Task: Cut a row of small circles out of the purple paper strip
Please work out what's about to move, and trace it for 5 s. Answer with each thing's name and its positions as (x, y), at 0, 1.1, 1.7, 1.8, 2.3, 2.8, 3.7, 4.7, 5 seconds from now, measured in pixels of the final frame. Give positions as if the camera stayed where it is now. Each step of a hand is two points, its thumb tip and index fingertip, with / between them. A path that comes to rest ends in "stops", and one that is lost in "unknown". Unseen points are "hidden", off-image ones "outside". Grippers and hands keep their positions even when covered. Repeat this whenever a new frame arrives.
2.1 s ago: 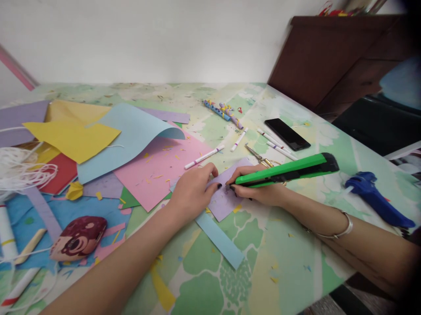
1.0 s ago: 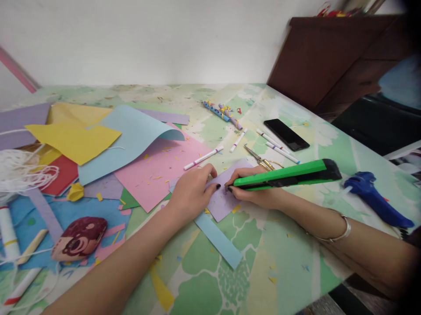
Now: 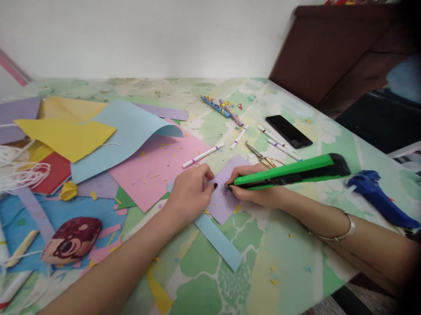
left hand: (210, 186)/(212, 183) (216, 186)/(221, 183) (215, 186)/(221, 184) (215, 186)/(221, 184) (213, 189)/(221, 189) (217, 225)/(227, 193) (220, 227)/(226, 204) (227, 228)/(228, 205) (228, 228)/(228, 205)

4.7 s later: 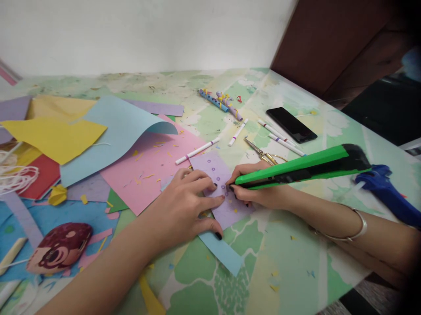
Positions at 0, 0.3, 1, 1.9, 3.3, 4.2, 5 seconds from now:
purple paper strip with drawn circles: (221, 187) (222, 187) (223, 187) (221, 187) (214, 184) (213, 189) (213, 188)
left hand: (224, 231)/(226, 206) (226, 231)/(225, 205) (226, 229)/(226, 205) (238, 228)/(229, 200) (245, 226)/(225, 200) (252, 215)/(227, 201) (231, 206)/(231, 196)

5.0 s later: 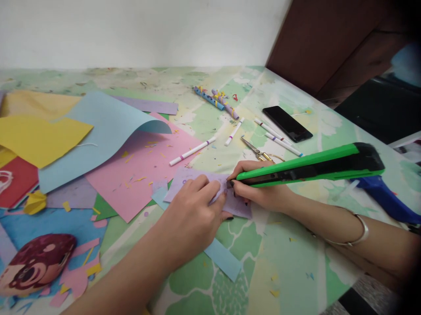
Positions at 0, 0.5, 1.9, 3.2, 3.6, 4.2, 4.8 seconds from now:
purple paper strip with drawn circles: (209, 190) (209, 192) (211, 202) stops
green and black utility knife: (303, 169) (307, 176) (302, 176) (305, 175) (307, 178) (295, 171) (296, 172)
left hand: (229, 209)/(229, 198) (230, 211)/(225, 203) (223, 227)/(233, 208) (223, 228)/(234, 201) (223, 228)/(234, 206) (226, 219)/(230, 205) (228, 216)/(230, 205)

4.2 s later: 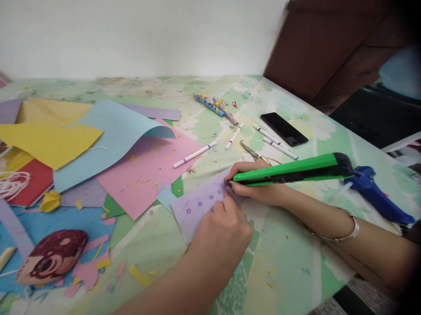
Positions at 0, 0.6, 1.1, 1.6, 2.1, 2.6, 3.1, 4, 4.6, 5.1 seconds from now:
purple paper strip with drawn circles: (210, 202) (210, 202) (210, 202) (210, 201) (210, 202) (210, 202) (214, 199) (235, 216) stops
green and black utility knife: (289, 172) (290, 173) (292, 179) (294, 180) (293, 177) (293, 175) (289, 173) (291, 170) (291, 167) (292, 172)
left hand: (226, 218)/(230, 205) (228, 216)/(230, 206) (228, 216)/(229, 207) (227, 216)/(230, 204) (226, 215)/(232, 200) (227, 215)/(231, 200) (217, 190)/(212, 193) (225, 238)/(227, 201) (227, 241)/(228, 203) (227, 240)/(227, 206)

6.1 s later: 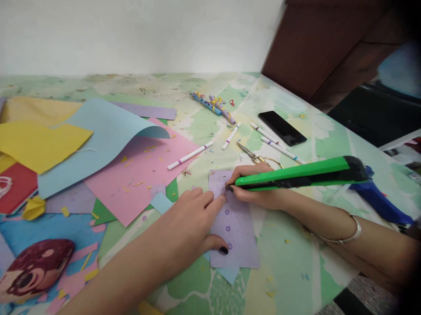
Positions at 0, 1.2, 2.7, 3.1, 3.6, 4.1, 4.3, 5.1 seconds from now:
purple paper strip with drawn circles: (232, 218) (232, 218) (232, 220) (222, 208) (193, 214) (210, 229) (209, 234) (210, 235)
green and black utility knife: (296, 176) (295, 178) (307, 156) (275, 186) (239, 184) stops
left hand: (225, 244)/(225, 209) (225, 243)/(227, 207) (229, 197)/(217, 166) (206, 175)/(200, 176) (154, 182)/(146, 176) (193, 210)/(178, 191) (197, 210)/(181, 192) (195, 217)/(190, 187)
right hand: (234, 188)/(229, 188) (234, 189)/(228, 187) (250, 153)/(245, 151) (255, 155)/(241, 152) (218, 186)/(207, 180) (212, 208)/(217, 218) (215, 212)/(223, 226) (217, 210)/(228, 226)

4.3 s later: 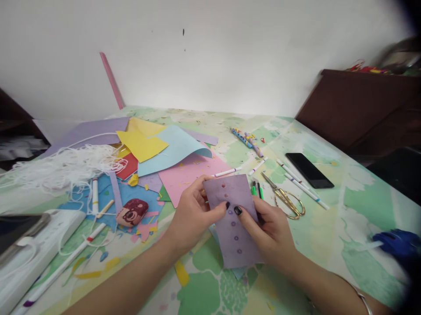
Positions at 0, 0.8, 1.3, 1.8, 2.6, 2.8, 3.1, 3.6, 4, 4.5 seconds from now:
purple paper strip with drawn circles: (234, 220) (235, 220) (234, 221) (245, 231) (248, 235) (247, 238) (246, 234) (247, 230) (246, 226) (227, 210)
left hand: (231, 202)/(223, 190) (231, 203)/(231, 187) (232, 203)/(232, 189) (236, 201)/(233, 186) (241, 209)/(239, 197) (243, 212)/(242, 200) (243, 210)/(240, 199) (243, 213)/(240, 202) (241, 210)/(238, 198) (228, 196)/(224, 183)
right hand: (239, 210)/(243, 222) (241, 209)/(246, 223) (241, 215)/(254, 234) (252, 198)/(249, 204) (244, 215)/(241, 211) (241, 213)/(238, 210) (242, 211)/(238, 210) (243, 212)/(238, 209) (251, 203)/(246, 199) (252, 190)/(244, 188)

